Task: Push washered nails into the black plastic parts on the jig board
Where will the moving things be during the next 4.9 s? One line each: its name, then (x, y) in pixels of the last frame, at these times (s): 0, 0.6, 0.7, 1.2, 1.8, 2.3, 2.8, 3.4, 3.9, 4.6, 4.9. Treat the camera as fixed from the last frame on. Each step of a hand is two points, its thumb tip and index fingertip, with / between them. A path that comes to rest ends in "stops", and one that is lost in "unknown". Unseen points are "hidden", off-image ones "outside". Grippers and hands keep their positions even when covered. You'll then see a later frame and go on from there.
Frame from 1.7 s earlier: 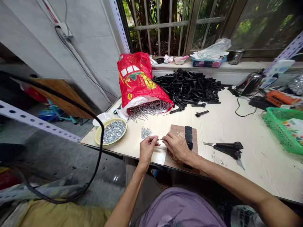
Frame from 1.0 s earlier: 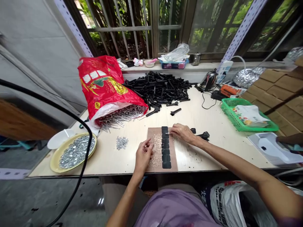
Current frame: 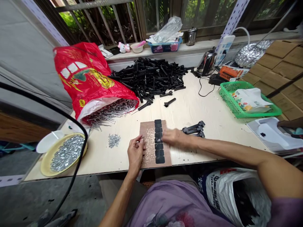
black plastic part with nail: (171, 137) (184, 117) stops
black plastic part with nail: (144, 105) (144, 105) (144, 105) (144, 106) (143, 123) (131, 143) (137, 141) (145, 139) (148, 137) (150, 140) (162, 132)
left hand: (144, 139)/(142, 135) (142, 139)/(141, 136) (142, 139)/(141, 136) (108, 152)/(111, 149) (114, 149)/(119, 149) (108, 147)/(110, 148) (113, 146)/(115, 143) (121, 144)/(123, 141) (124, 143)/(127, 140) (129, 142)/(131, 140) (140, 142)/(140, 134)
right hand: (165, 140)/(165, 144) (174, 111)/(177, 115) (164, 107)/(166, 110) (138, 112)/(137, 113) (136, 126)/(127, 122) (121, 148)/(115, 146) (124, 145)/(123, 143) (130, 143)/(132, 143) (133, 142)/(134, 142) (136, 143)/(137, 143) (153, 135)/(153, 135)

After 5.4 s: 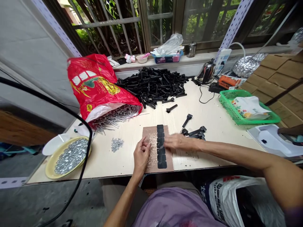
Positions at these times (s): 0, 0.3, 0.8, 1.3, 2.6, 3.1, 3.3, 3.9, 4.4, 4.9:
bunch of black parts with nails: (196, 134) (196, 134) (196, 134) (199, 136) (300, 218) hidden hidden hidden hidden hidden
black plastic part: (172, 108) (172, 108) (172, 108) (172, 108) (172, 108) (172, 108) (169, 107) (156, 113) hidden hidden
left hand: (151, 144)/(146, 136) (149, 143)/(144, 136) (148, 143)/(143, 136) (148, 143)/(143, 136) (150, 143)/(146, 136) (147, 144)/(145, 139) (153, 133)/(152, 130) (158, 107)/(159, 107) (155, 105)/(158, 106) (156, 106)/(156, 107)

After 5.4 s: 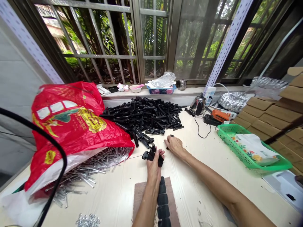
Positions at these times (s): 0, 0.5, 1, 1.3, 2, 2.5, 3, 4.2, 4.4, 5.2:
bunch of black plastic parts: (152, 156) (150, 157) (149, 155) (157, 153) outside outside outside outside outside (83, 213)
left hand: (159, 150)/(156, 147) (158, 151)/(153, 150) (160, 151)/(155, 148) (166, 155)/(161, 150) (111, 224)/(113, 223) outside outside outside outside (92, 216)/(89, 208)
right hand: (167, 138)/(167, 140) (155, 139)/(153, 139) (160, 143)/(157, 140) (173, 149)/(172, 147) (135, 158)/(136, 161) (100, 195)/(101, 165) (104, 186)/(101, 184) (105, 170)/(105, 171) (110, 171)/(112, 173) (64, 207)/(64, 202)

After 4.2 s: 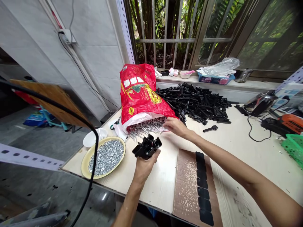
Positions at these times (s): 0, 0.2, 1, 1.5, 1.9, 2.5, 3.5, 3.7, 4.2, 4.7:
bunch of black plastic parts: (147, 147) (147, 146) (156, 142) (147, 145) (150, 137) (142, 138) (142, 137) (150, 135) (166, 137) (169, 143)
left hand: (159, 150)/(157, 149) (158, 150)/(156, 148) (162, 146)/(158, 142) (158, 144)/(155, 142) (159, 141)/(156, 143) (155, 140)/(151, 138) (151, 139)/(148, 137) (152, 140)/(148, 133) (165, 143)/(164, 134) (169, 144)/(170, 139)
right hand: (164, 127)/(163, 128) (162, 131)/(162, 133) (162, 129)/(161, 127) (167, 131)/(166, 132) (173, 119)/(174, 111) (166, 123)/(164, 123) (162, 123)/(159, 122) (166, 113)/(160, 111) (169, 132)/(160, 132) (166, 140)/(156, 136)

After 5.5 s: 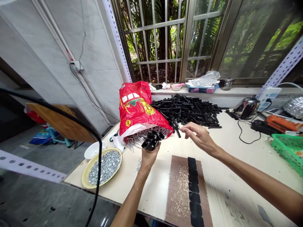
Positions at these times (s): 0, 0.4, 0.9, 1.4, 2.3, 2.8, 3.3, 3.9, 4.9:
bunch of black plastic parts: (152, 141) (160, 138) (161, 136) (178, 136) (194, 149) stops
black plastic part with nail: hidden hidden hidden hidden (211, 181) (188, 166) (174, 178) (169, 179) (180, 181)
left hand: (161, 144)/(157, 140) (167, 137)/(165, 134) (162, 133)/(165, 130) (177, 144)/(178, 132) (206, 170)/(223, 167) (138, 180)/(140, 178) (140, 175)/(142, 176) (151, 175)/(150, 173) (160, 174)/(160, 170)
right hand: (186, 130)/(181, 131) (168, 138)/(163, 129) (164, 138)/(162, 130) (186, 132)/(185, 132) (187, 151)/(185, 149) (180, 164)/(178, 159) (164, 176)/(160, 173) (160, 179)/(155, 174) (167, 178)/(166, 176)

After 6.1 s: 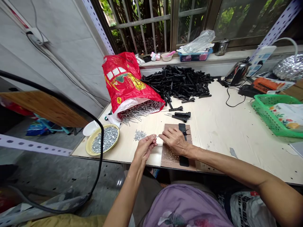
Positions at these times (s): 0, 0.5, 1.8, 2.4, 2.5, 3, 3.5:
black plastic part with nail: (174, 136) (171, 136) (178, 135) (180, 136) (180, 137) (182, 137) (183, 134)
left hand: (156, 136)/(156, 136) (156, 134)/(157, 134) (158, 133)/(157, 133) (161, 134)/(159, 134) (161, 134)/(159, 134) (162, 135)/(161, 134) (165, 135)/(164, 136)
right hand: (162, 136)/(162, 137) (161, 136)/(161, 139) (163, 134)/(163, 135) (165, 135)/(166, 137) (165, 136)/(165, 136) (167, 136)/(167, 136) (169, 135)/(168, 137)

